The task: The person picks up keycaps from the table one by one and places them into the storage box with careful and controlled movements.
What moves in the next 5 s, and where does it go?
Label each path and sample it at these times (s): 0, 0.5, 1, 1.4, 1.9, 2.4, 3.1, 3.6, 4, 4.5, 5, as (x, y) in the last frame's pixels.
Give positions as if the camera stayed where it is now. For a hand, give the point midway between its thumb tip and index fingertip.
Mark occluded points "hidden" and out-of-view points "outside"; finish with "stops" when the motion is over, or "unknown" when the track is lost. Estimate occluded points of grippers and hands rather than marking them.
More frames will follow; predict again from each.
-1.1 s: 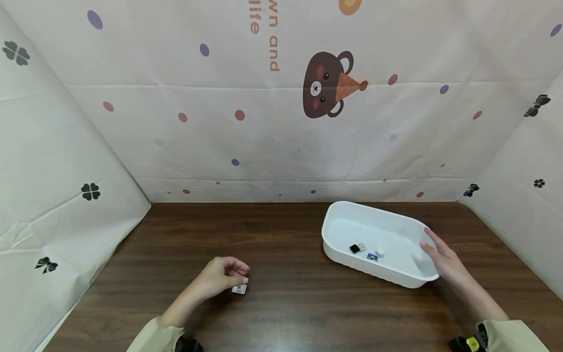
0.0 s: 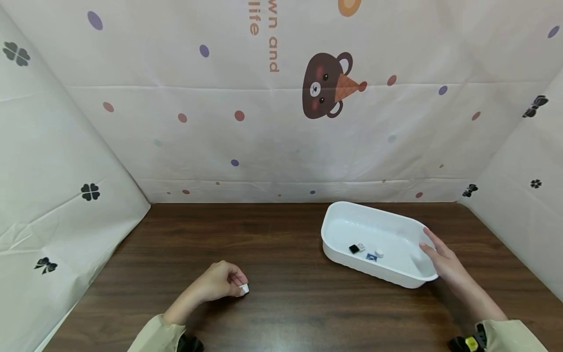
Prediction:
white keycap: (245, 288) (253, 282) (264, 269) (275, 257) (290, 244) (306, 237) (331, 229) (348, 231) (363, 232) (373, 234) (381, 233)
left hand: (245, 293) (254, 286) (266, 272) (277, 259) (292, 246) (308, 239) (335, 230) (352, 232) (367, 233) (379, 235) (386, 234)

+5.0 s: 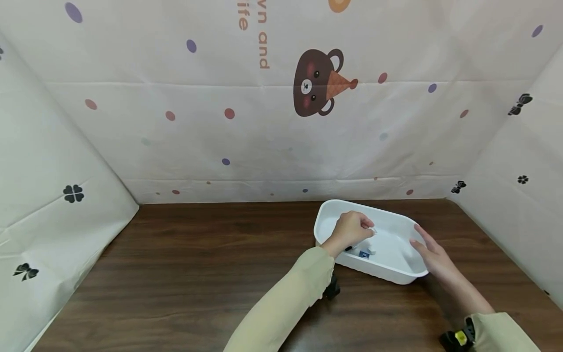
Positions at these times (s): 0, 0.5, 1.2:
white keycap: (373, 231) (369, 237) (363, 244)

